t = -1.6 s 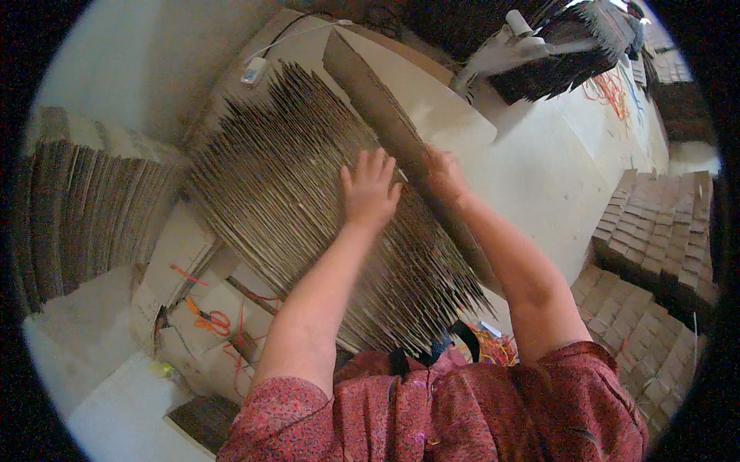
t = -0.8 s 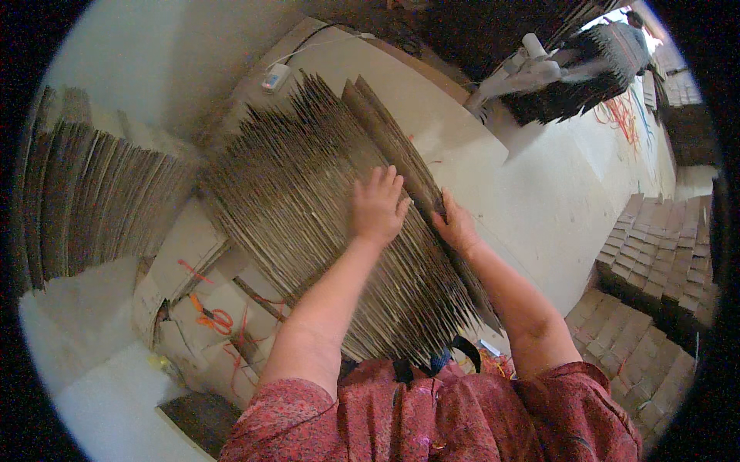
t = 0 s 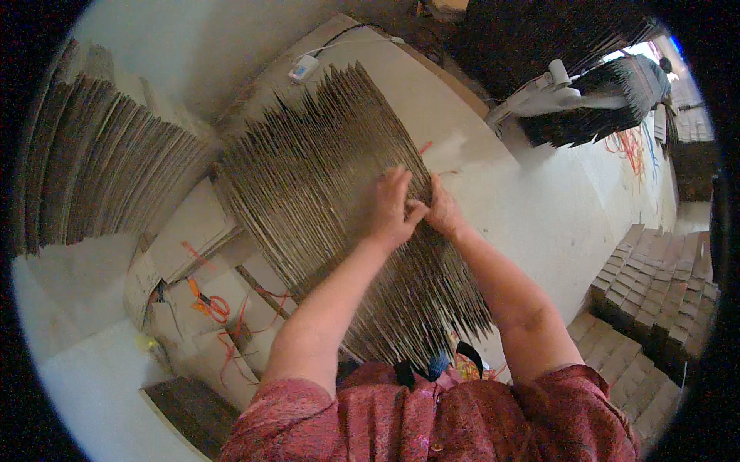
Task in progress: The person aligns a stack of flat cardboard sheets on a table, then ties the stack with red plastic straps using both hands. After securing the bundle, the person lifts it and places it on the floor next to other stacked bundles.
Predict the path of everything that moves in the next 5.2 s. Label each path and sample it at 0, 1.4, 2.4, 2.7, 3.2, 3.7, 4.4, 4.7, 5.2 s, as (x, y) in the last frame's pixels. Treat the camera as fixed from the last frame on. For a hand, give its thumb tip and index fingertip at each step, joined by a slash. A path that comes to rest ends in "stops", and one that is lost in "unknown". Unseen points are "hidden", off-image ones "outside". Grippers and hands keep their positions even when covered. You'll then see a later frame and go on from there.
large stack of cardboard sheets: (353, 214) (387, 230) (374, 218) (365, 219) stops
left hand: (419, 204)/(403, 173) (387, 255)/(368, 225) (318, 222)/(290, 200) (273, 206)/(246, 187) (270, 209)/(257, 194) (268, 208)/(263, 184) (279, 201)/(272, 175) (286, 189)/(271, 169) (291, 182)/(277, 164)
right hand: (415, 198)/(428, 173) (420, 199)/(446, 179) stops

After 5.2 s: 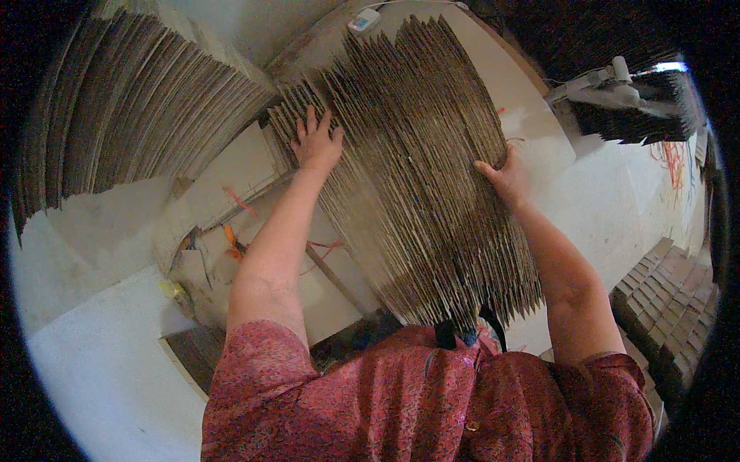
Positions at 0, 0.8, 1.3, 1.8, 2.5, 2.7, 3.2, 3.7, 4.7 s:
left hand: (340, 132)/(326, 113) (303, 151)/(288, 137) (303, 146)/(296, 124) (309, 139)/(297, 120) (326, 128)/(322, 102) (330, 123)/(321, 104) (339, 120)/(335, 96) (355, 111)/(345, 84) (359, 111)/(352, 84)

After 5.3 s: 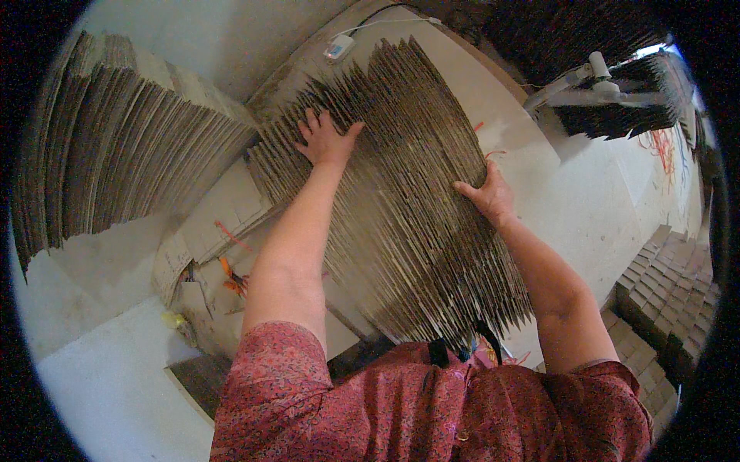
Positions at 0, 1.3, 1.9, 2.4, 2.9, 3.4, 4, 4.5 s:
large stack of cardboard sheets: (391, 194) (393, 196) (393, 197) (377, 207) (380, 215) (381, 216) (375, 212) (363, 208)
small stack of slotted cardboard sheets: hidden hidden hidden (447, 158) (458, 157) (481, 160) (498, 156) (507, 158)
left hand: (360, 126)/(323, 111) (369, 117)/(357, 96) (382, 114)/(356, 96) (396, 119)/(373, 98) (402, 123)/(370, 99) (391, 124)/(368, 99) (394, 123)/(368, 97) (304, 254)/(317, 246)
right hand: (458, 186)/(489, 160) (459, 187)/(488, 163) (456, 186)/(488, 162) (456, 184)/(476, 159) (462, 192)/(496, 149) (507, 160)/(515, 152) (484, 184)/(493, 150) (428, 187)/(426, 184)

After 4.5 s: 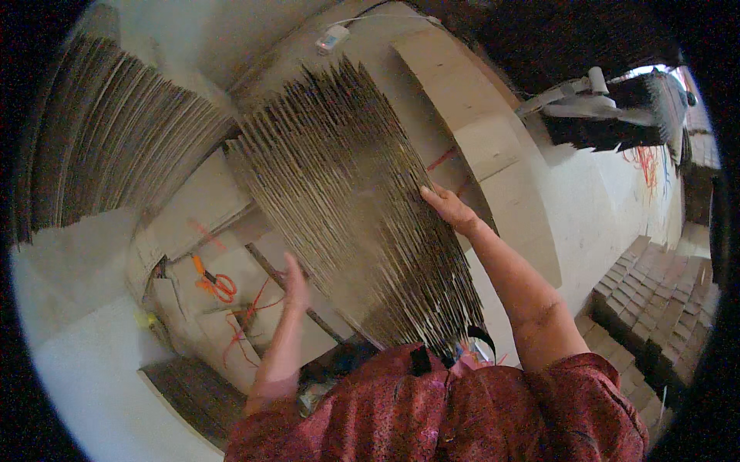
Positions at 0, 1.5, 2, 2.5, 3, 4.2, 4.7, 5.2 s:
large stack of cardboard sheets: (353, 208) (304, 151) (316, 157) (353, 158) (435, 284) (361, 222) stops
left hand: (289, 252)/(301, 244) (290, 296)/(306, 273) (291, 292)/(306, 270) (286, 298)/(299, 271) (153, 348)/(191, 288) (395, 211)/(385, 184) (415, 193)/(405, 161) (416, 192)/(401, 159)
right hand: (421, 190)/(418, 186) (497, 263)/(488, 217) (499, 240)/(477, 222) (503, 280)/(492, 236) (631, 173)/(590, 129) (420, 215)/(427, 213) (438, 208)/(439, 215) (416, 200)/(424, 200)

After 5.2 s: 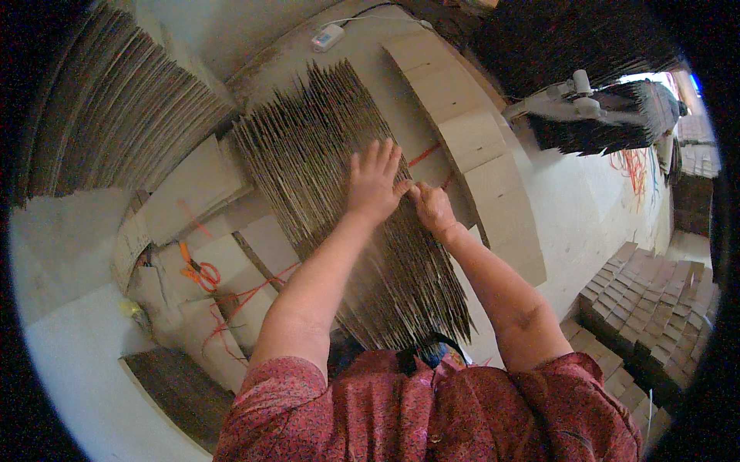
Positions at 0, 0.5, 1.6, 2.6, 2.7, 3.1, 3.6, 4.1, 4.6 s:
left hand: (411, 180)/(397, 147) (410, 180)/(391, 143) (406, 182)/(383, 142) (404, 185)/(371, 142) (403, 186)/(370, 143) (406, 187)/(373, 143) (406, 185)/(375, 142) (407, 185)/(375, 141) (393, 184)/(366, 150)
right hand: (410, 190)/(418, 191) (405, 202)/(429, 172) (415, 180)/(427, 150) (396, 187)/(422, 148) (395, 186)/(424, 146) (396, 187)/(428, 144) (402, 189)/(424, 144) (403, 210)/(420, 160) (392, 222)/(416, 173)

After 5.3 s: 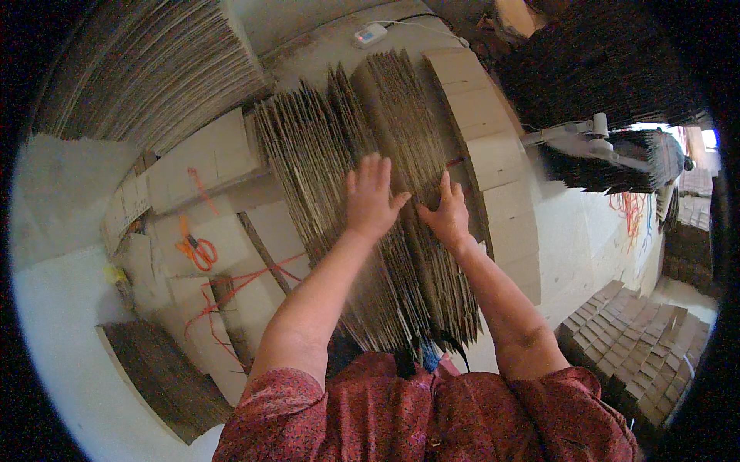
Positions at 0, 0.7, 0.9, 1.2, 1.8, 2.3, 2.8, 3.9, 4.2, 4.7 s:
left hand: (406, 194)/(385, 159) (393, 192)/(374, 161) (361, 202)/(346, 176) (351, 204)/(350, 197) (391, 228)/(366, 207) (380, 232)/(359, 216) (384, 210)/(362, 191) (325, 231)/(294, 227) (352, 226)/(329, 219) (334, 232)/(328, 232)
right hand: (420, 210)/(449, 171) (396, 207)/(432, 164) (393, 213)/(432, 165) (392, 215)/(429, 166) (391, 207)/(429, 161) (392, 207)/(429, 162) (393, 207)/(429, 161) (381, 210)/(429, 163) stops

